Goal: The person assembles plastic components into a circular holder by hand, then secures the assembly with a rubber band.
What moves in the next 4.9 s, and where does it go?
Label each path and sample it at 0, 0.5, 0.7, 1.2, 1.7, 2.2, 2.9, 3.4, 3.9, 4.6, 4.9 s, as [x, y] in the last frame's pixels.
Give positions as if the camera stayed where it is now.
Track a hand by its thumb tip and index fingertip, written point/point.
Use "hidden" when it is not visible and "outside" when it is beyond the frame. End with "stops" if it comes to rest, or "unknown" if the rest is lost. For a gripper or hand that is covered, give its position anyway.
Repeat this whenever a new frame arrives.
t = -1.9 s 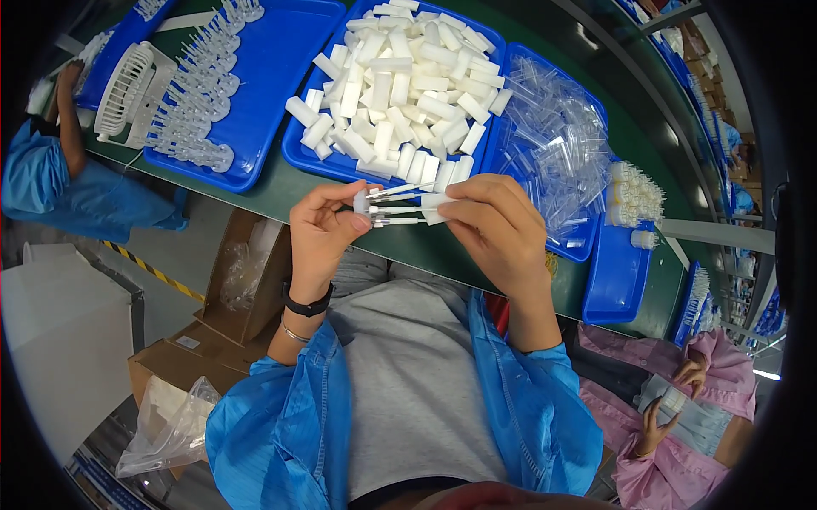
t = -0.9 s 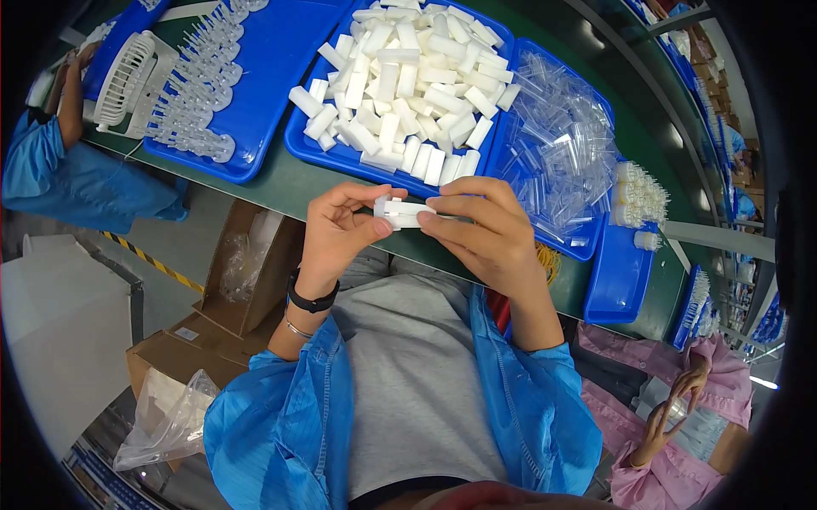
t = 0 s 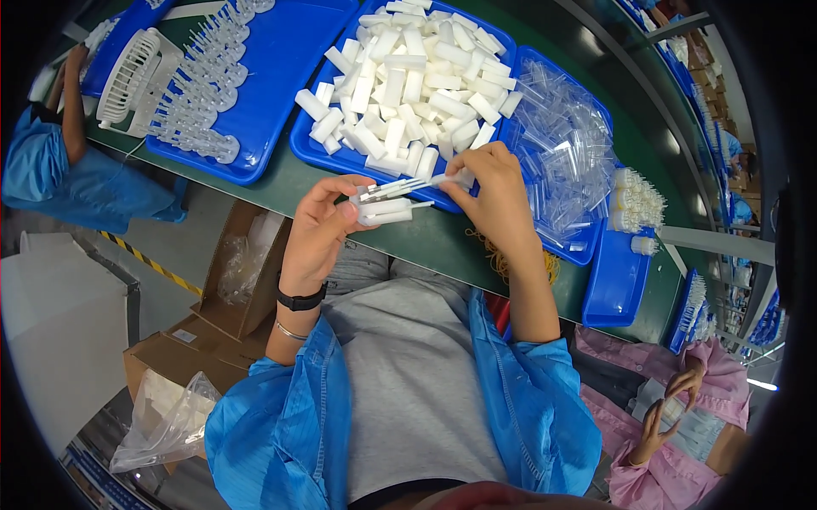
round pronged plastic holder: [374, 205] [378, 207] [380, 208] [396, 220] [396, 238] [382, 217] [386, 214] [391, 218] stops
pair of white foam blocks: [386, 212] [392, 216] [397, 219] [415, 236] [414, 256] [397, 230] hidden hidden hidden hidden hidden
pair of white foam blocks: [454, 180] [460, 179] [464, 193] [418, 214] [409, 234] [391, 215] [401, 215] [407, 224] [407, 224] [414, 229] [418, 229]
pair of white foam blocks: hidden hidden hidden hidden hidden hidden [464, 193] [456, 200] [447, 202] [435, 208] [432, 208]
left hand: [353, 206]/[356, 188] [360, 210]/[362, 180] [367, 216]/[369, 183] [388, 232]/[389, 198] [388, 244]/[396, 212] [370, 229]/[375, 195] [377, 232]/[373, 191] [382, 240]/[383, 198] [383, 239]/[384, 196] [394, 243]/[392, 204] [390, 236]/[389, 190]
right hand: [451, 188]/[454, 163] [479, 193]/[478, 180] [486, 202]/[487, 191] [453, 235]/[439, 214] [436, 251]/[425, 229] [453, 157]/[446, 134] [474, 194]/[483, 183] [474, 194]/[477, 181] [462, 199]/[466, 185] [448, 207]/[456, 195] [440, 212]/[453, 200]

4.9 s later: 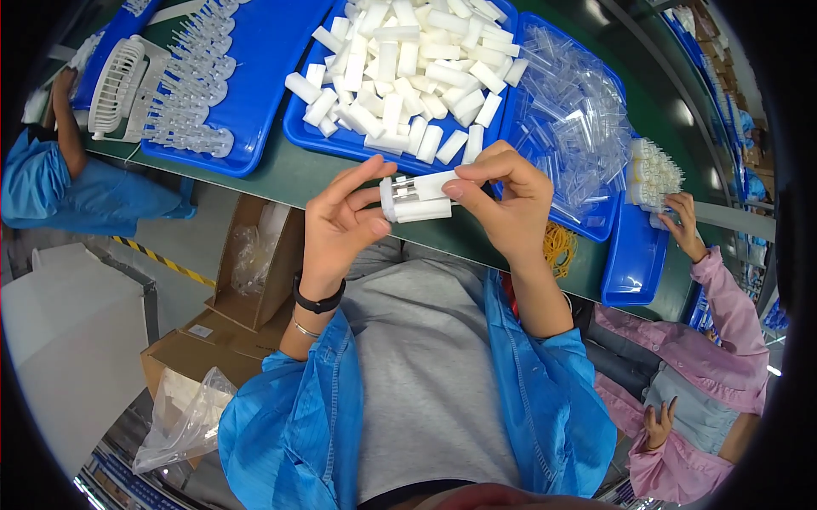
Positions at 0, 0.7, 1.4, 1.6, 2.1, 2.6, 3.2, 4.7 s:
round pronged plastic holder: [400, 199] [400, 220] [396, 210] [389, 204] [391, 201] [390, 202] [399, 210] [396, 200]
pair of white foam blocks: [437, 186] [432, 219] [413, 212] [403, 204] [406, 209] [405, 212] [419, 225] [410, 217]
pair of white foam blocks: [474, 143] [474, 143] [474, 143] [472, 146] [460, 161] [480, 150] [449, 197] [410, 193]
left hand: [393, 219]/[388, 170] [393, 241]/[387, 188] [386, 223]/[391, 188] [368, 209]/[372, 180] [375, 209]/[374, 168] [376, 215]/[380, 174] [390, 228]/[391, 181] [381, 218]/[384, 176]
right hand: [446, 190]/[458, 177] [452, 227]/[450, 195] [479, 163]/[479, 137] [482, 154]/[485, 129] [475, 165]/[479, 151] [502, 166]/[500, 150] [480, 216]/[476, 196] [478, 167]/[481, 152]

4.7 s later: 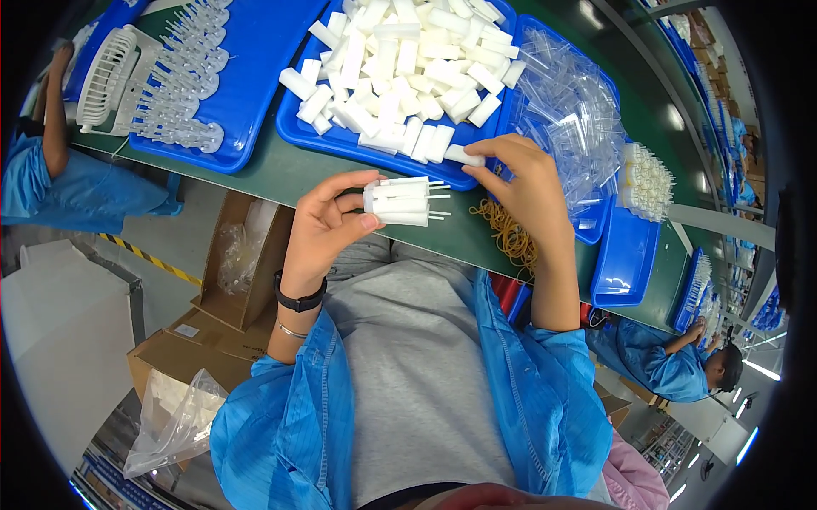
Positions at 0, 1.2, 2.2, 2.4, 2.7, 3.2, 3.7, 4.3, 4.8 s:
round pronged plastic holder: [389, 200] [394, 216] [380, 204] [375, 201] [376, 202] [388, 207] [384, 206] [396, 215] [397, 210]
pair of white foam blocks: [405, 194] [408, 225] hidden hidden hidden hidden hidden hidden hidden
pair of white foam blocks: [462, 154] [455, 197] hidden hidden hidden hidden hidden hidden hidden
clear plastic sleeve: hidden hidden hidden hidden [530, 192] [503, 189] [469, 203] [452, 209] [448, 208]
left hand: [374, 219]/[378, 176] [380, 240]/[380, 191] [352, 217]/[362, 173] [343, 213]/[357, 168] [343, 208]/[361, 172] [365, 208]/[372, 180] [366, 208]/[369, 179] [392, 229]/[392, 192] [395, 220]/[399, 191]
right hand: [473, 168]/[477, 154] [472, 217]/[471, 201] [536, 167]/[544, 141] [550, 179]/[557, 157] [531, 200]/[530, 178] [497, 206]/[492, 179] [459, 217]/[467, 174] [443, 231]/[446, 192] [443, 228]/[445, 191]

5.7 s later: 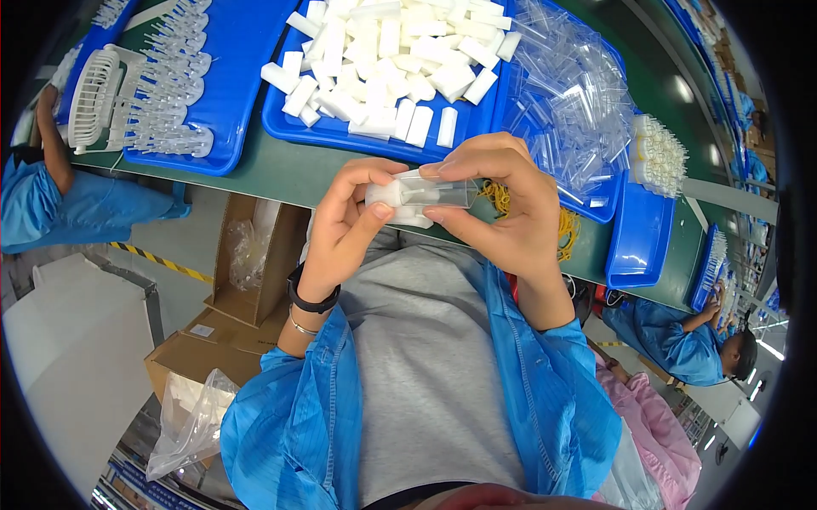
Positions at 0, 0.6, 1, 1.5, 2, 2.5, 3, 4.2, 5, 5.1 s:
clear plastic sleeve: [435, 194] [434, 192] [435, 194] [431, 196] [420, 191] [413, 198] [412, 198] [399, 196] hidden hidden
clear plastic sleeve: hidden hidden hidden hidden hidden hidden hidden [505, 149] [452, 182] [449, 181]
left hand: [390, 205]/[392, 179] [395, 203]/[389, 178] [396, 205]/[391, 181] [394, 210]/[390, 182] [378, 212]/[372, 163] [372, 211]/[376, 170] [377, 205]/[380, 162] [385, 209]/[391, 168] [390, 218]/[393, 183] [390, 212]/[392, 181]
right hand: [441, 209]/[449, 174] [433, 215]/[448, 177] [433, 211]/[452, 182] [440, 213]/[446, 180] [419, 216]/[415, 178] [427, 213]/[418, 181] [424, 207]/[411, 176] [511, 161]/[518, 130] [480, 203]/[476, 194] [475, 206]/[470, 199]

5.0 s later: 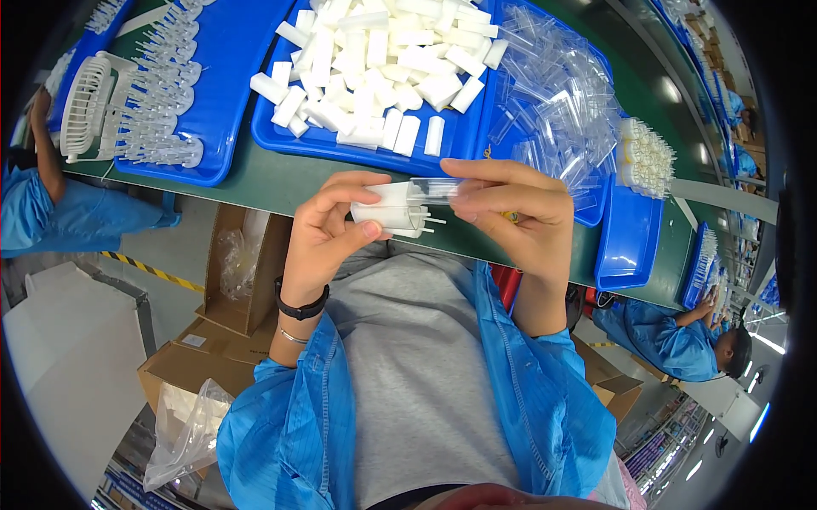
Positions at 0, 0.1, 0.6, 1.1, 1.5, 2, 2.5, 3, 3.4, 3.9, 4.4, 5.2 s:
round pronged plastic holder: [382, 209] [382, 205] [381, 208] [379, 213] [378, 212] [382, 217] [378, 214] [377, 214] [371, 212] [369, 221] [372, 211] [388, 205]
clear plastic sleeve: [439, 191] [435, 190] [421, 199] [440, 196] [431, 204] [425, 216] [424, 209] [423, 206] [419, 207] [422, 212] [434, 201] [406, 204]
left hand: [378, 227]/[380, 193] [379, 221]/[380, 191] [380, 219]/[376, 191] [382, 225]/[381, 191] [380, 221]/[379, 192] [393, 234]/[393, 197] [384, 225]/[385, 196] [386, 219]/[383, 199] [383, 217]/[373, 186] [384, 223]/[385, 202] [352, 213]/[372, 181] [358, 203]/[376, 167]
right hand: [467, 211]/[462, 203] [462, 214]/[457, 208] [433, 217]/[449, 163] [456, 213]/[463, 178] [446, 228]/[457, 195] [439, 240]/[450, 207] [441, 233]/[450, 203] [442, 227]/[452, 200] [433, 229]/[444, 209] [437, 231]/[444, 207] [449, 214]/[450, 185] [438, 212]/[438, 192]

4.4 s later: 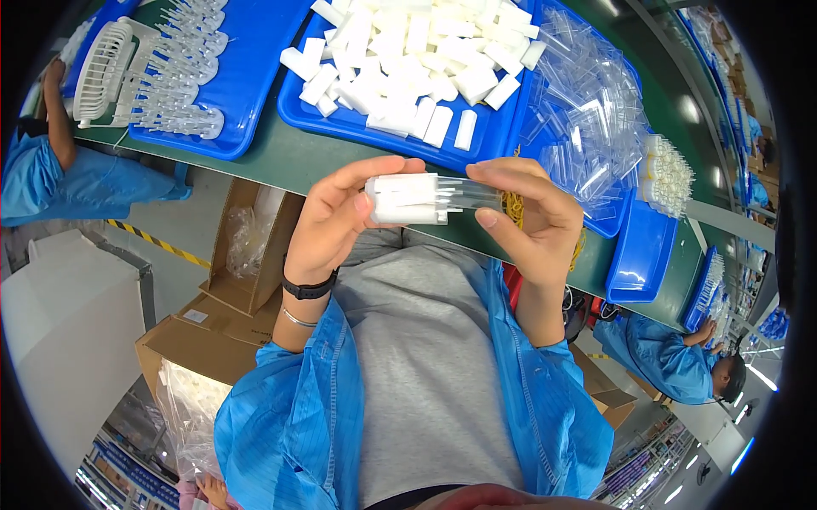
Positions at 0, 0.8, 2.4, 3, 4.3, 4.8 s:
round pronged plastic holder: [400, 199] [416, 195] [411, 193] [409, 205] [400, 195] [407, 201]
clear plastic sleeve: [465, 195] [435, 195] [423, 192] [418, 206] [405, 186] hidden
clear plastic sleeve: hidden hidden hidden hidden [507, 186] [459, 198]
left hand: [379, 199]/[401, 168] [385, 190]/[405, 155] [383, 198]/[401, 154] [368, 189]/[409, 158] [373, 197]/[389, 162] [405, 216]/[408, 176]
right hand: [478, 210]/[484, 181] [467, 208]/[470, 187] [446, 216]/[437, 177] [438, 221]/[432, 185] [502, 197]/[508, 166] [449, 230]/[451, 192]

